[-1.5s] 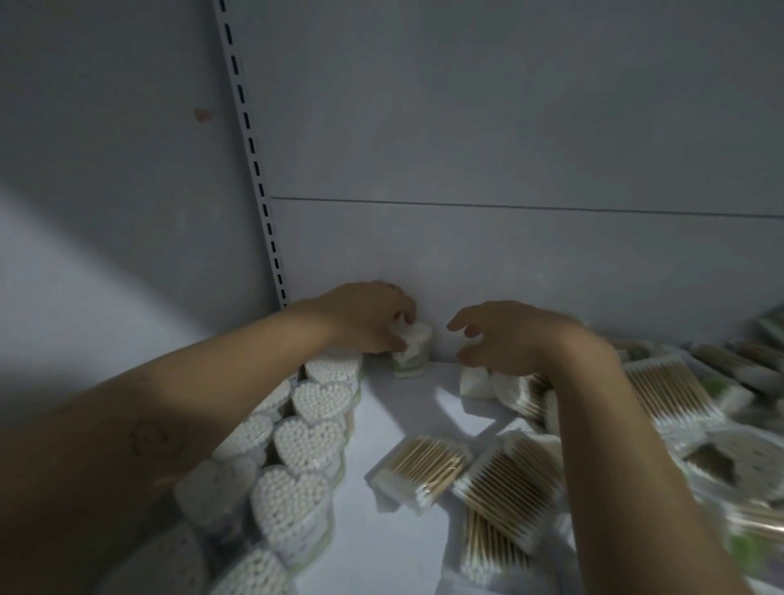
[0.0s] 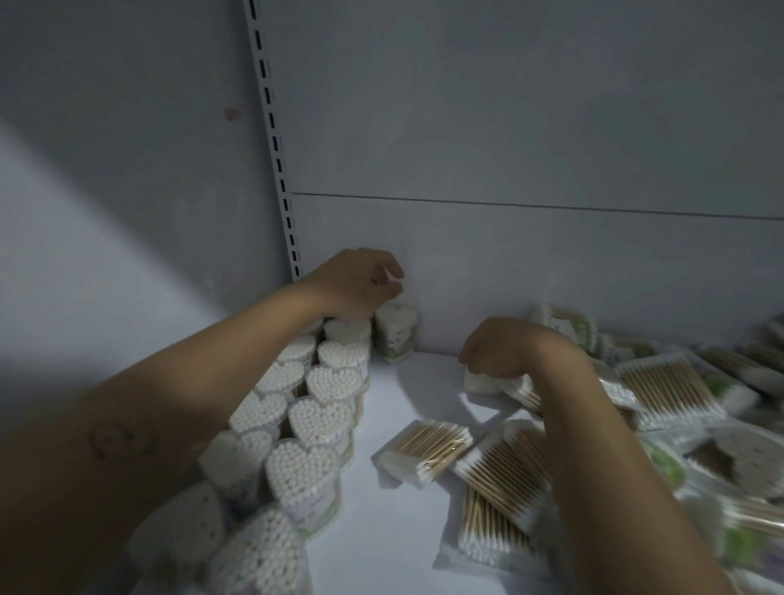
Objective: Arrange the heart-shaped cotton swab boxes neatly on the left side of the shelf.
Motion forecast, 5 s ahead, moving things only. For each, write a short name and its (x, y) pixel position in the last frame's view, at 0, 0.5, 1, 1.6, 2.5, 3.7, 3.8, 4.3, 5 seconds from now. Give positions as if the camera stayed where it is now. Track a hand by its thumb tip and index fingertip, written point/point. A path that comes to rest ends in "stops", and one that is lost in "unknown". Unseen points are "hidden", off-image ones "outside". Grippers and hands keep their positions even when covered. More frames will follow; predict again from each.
heart-shaped cotton swab box: (483, 380) (425, 284) (394, 279) (406, 272) (405, 365) (411, 366) stops
heart-shaped cotton swab box: (566, 328) (566, 328) (566, 328) (566, 328) (566, 328) (566, 328) (566, 328) (584, 330) (541, 292)
left hand: (401, 284)/(401, 278) (358, 259)/(377, 244) (397, 283)/(370, 238) (401, 258)/(394, 285) (398, 358)/(406, 334) (527, 347)/(519, 315) (549, 348)/(539, 311) (577, 350)/(541, 342) (534, 243)/(514, 287)
right hand: (469, 357)/(466, 359) (443, 281)/(430, 279) (419, 271)/(400, 235) (397, 268)/(409, 234) (440, 339)/(424, 300) (591, 272)/(577, 253) (594, 306)/(583, 284) (605, 337)/(598, 307) (589, 274)/(588, 246)

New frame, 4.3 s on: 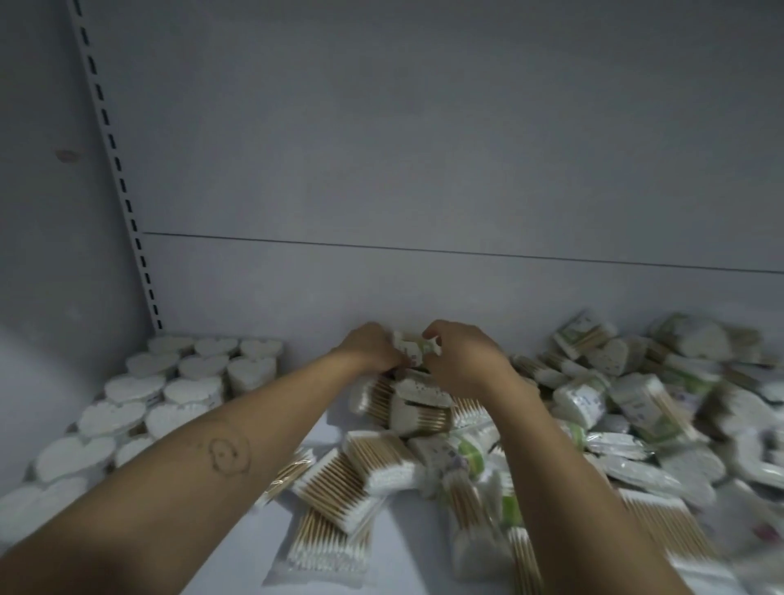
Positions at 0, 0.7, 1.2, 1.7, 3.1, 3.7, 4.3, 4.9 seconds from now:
heart-shaped cotton swab box: (415, 348) (363, 318) (292, 329) (261, 400) (253, 423) (246, 410) stops
flat bag of cotton swabs: (287, 475) (287, 475) (287, 475) (287, 475) (287, 475) (297, 472) (307, 470) (469, 329)
flat bag of cotton swabs: (336, 490) (336, 490) (336, 490) (336, 490) (336, 490) (329, 495) (337, 452) (543, 298)
flat bag of cotton swabs: (328, 545) (328, 545) (328, 545) (328, 545) (328, 545) (330, 523) (338, 477) (543, 318)
left hand: (415, 366)/(391, 363) (354, 278)/(350, 315) (279, 317)/(267, 326) (268, 408)/(259, 372) (287, 383)/(276, 367) (324, 535)/(332, 462) (311, 485)/(304, 455) (474, 342)/(472, 325)
right hand: (425, 352)/(425, 328) (396, 301)/(401, 279) (310, 330)/(318, 308) (277, 401)/(281, 375) (315, 407)/(314, 365) (316, 567)/(335, 455) (336, 504)/(350, 432) (536, 335)/(556, 288)

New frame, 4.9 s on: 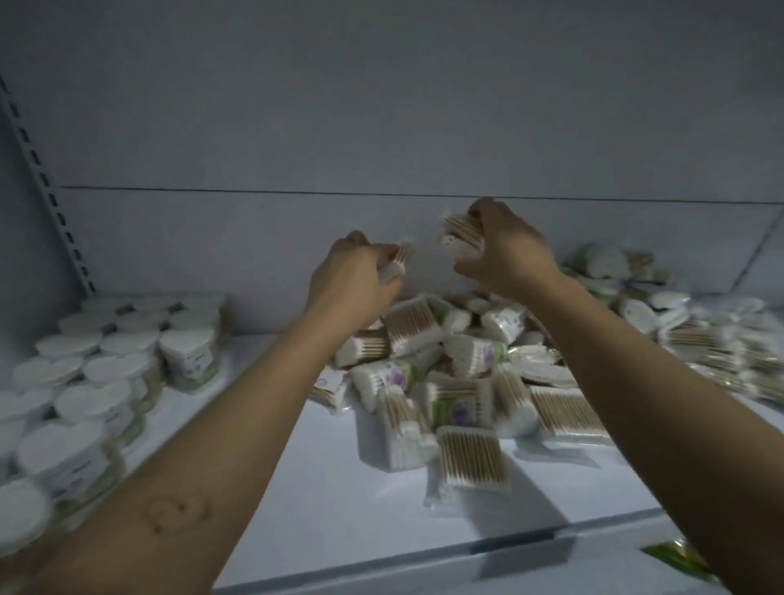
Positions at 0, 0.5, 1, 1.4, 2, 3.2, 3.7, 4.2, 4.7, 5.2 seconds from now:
heart-shaped cotton swab box: (314, 335) (314, 335) (312, 336) (316, 332) (291, 321) (205, 400) (176, 381) (182, 377) stops
left hand: (398, 271)/(398, 257) (358, 277)/(372, 253) (313, 357)/(297, 312) (325, 340)/(295, 316) (257, 315)/(247, 295) (212, 425)/(172, 403) (219, 428)/(179, 383) (220, 425)/(189, 394) (367, 412)/(345, 381) (405, 464)/(381, 394)
right hand: (456, 262)/(473, 218) (435, 292)/(437, 250) (311, 369)/(307, 355) (336, 337)/(328, 328) (294, 325)/(299, 271) (215, 390)/(192, 378) (184, 374)/(170, 363) (264, 347)/(234, 324) (367, 365)/(338, 344) (410, 442)/(388, 394)

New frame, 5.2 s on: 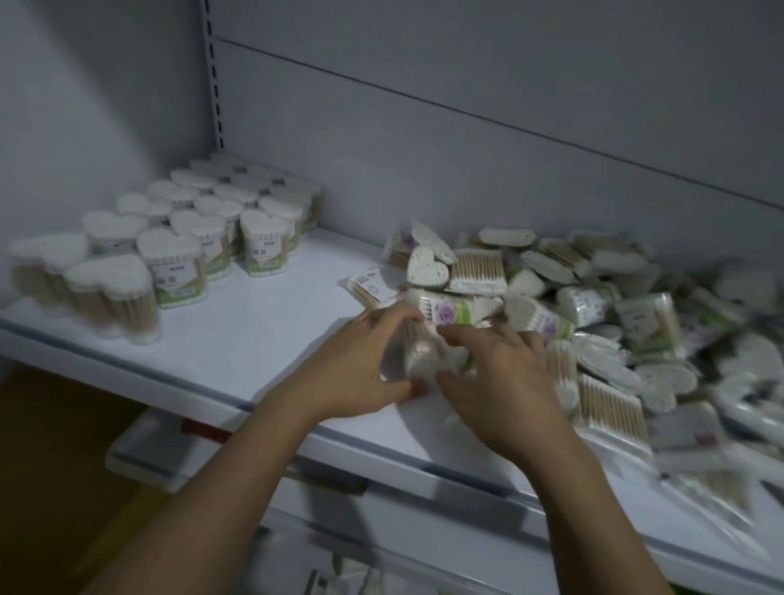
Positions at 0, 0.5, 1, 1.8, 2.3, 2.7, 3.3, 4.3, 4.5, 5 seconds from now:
heart-shaped cotton swab box: (425, 352) (334, 303) (254, 270) (248, 253) stops
heart-shaped cotton swab box: (428, 267) (428, 267) (428, 267) (428, 267) (427, 268) (420, 261) (374, 247) (281, 296) (265, 302) (244, 294)
left hand: (425, 384)/(427, 314) (295, 282)/(327, 293) (269, 314)/(248, 288) (271, 310)/(251, 260) (362, 314)/(362, 285) (360, 317)/(358, 290) (345, 290)/(315, 240) (252, 306)/(248, 258) (245, 304)/(214, 255) (256, 311)/(209, 259)
right hand: (437, 365)/(434, 315) (339, 293)/(342, 257) (284, 262)/(258, 247) (296, 298)/(270, 239) (425, 277)/(420, 244) (416, 276)/(424, 238) (391, 238)/(382, 205) (301, 300)/(294, 270) (286, 327)/(287, 284) (269, 338)/(271, 294)

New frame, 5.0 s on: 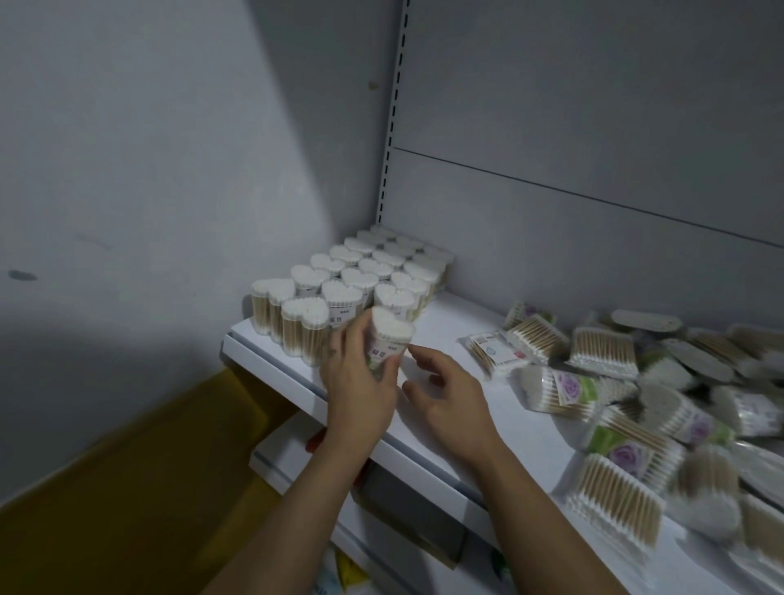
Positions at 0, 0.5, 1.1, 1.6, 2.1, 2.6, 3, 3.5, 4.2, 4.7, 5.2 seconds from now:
heart-shaped cotton swab box: (388, 340) (379, 333) (375, 325) stops
heart-shaped cotton swab box: (560, 390) (560, 390) (560, 390) (564, 391) (568, 392) (550, 353) (479, 368) (442, 356) (338, 358) (342, 343) (340, 347)
left hand: (395, 354)/(370, 309) (381, 353)/(364, 337) (378, 357)/(364, 326) (455, 364)/(453, 341) (561, 405)/(541, 361) (545, 371)/(530, 326) (455, 338)/(449, 337) (442, 386)/(430, 325) (349, 390)/(330, 368) (352, 372)/(337, 354) (419, 368)/(410, 340)
right hand: (403, 379)/(409, 343) (413, 387)/(406, 321) (414, 369)/(390, 303) (507, 357)/(506, 311) (675, 403)/(666, 372) (561, 360)/(562, 321) (467, 374)/(503, 314) (423, 361)/(459, 311) (356, 368)/(367, 330) (355, 360)/(358, 337) (442, 359)/(449, 326)

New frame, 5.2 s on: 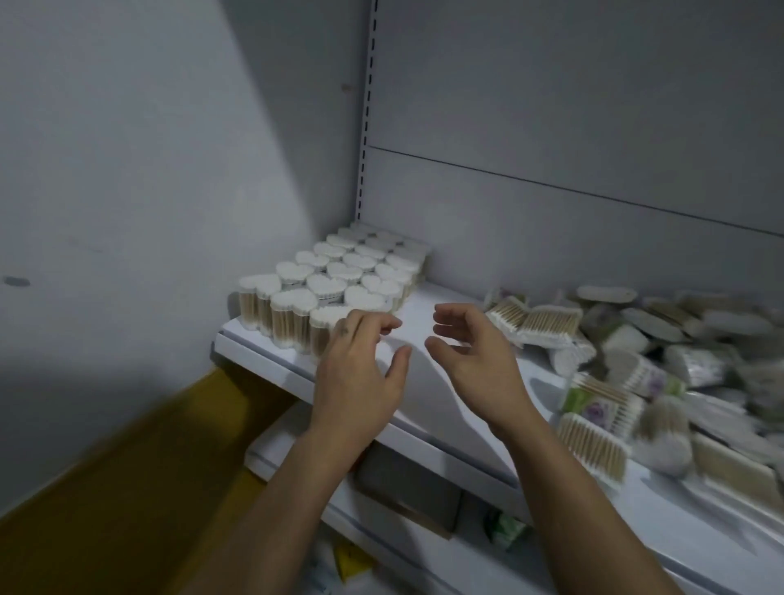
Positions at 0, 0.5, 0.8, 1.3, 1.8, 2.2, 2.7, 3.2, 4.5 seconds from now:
heart-shaped cotton swab box: (498, 299) (498, 299) (498, 299) (498, 299) (487, 300) (483, 266) (476, 267) (456, 273) (488, 266)
flat bag of cotton swabs: (549, 325) (549, 325) (547, 324) (545, 349) (547, 349) (547, 349) (547, 349) (547, 349) hidden
flat bag of cotton swabs: (507, 315) (507, 315) (511, 316) (500, 332) (505, 339) (505, 339) (505, 339) (505, 339) (571, 340)
left hand: (408, 345)/(398, 320) (518, 367)/(504, 329) (530, 346)/(520, 296) (516, 318)/(513, 315) (471, 294)/(467, 276) (500, 293)/(471, 250) (480, 298)/(444, 266) (454, 299)/(437, 284) (612, 352)/(620, 326)
right hand: (428, 335)/(432, 306) (576, 371)/(576, 343) (575, 346)/(576, 311) (523, 327)/(525, 324) (491, 302)/(480, 280) (468, 259)/(475, 251) (463, 266)/(474, 246) (462, 274)/(448, 258) (621, 382)/(612, 353)

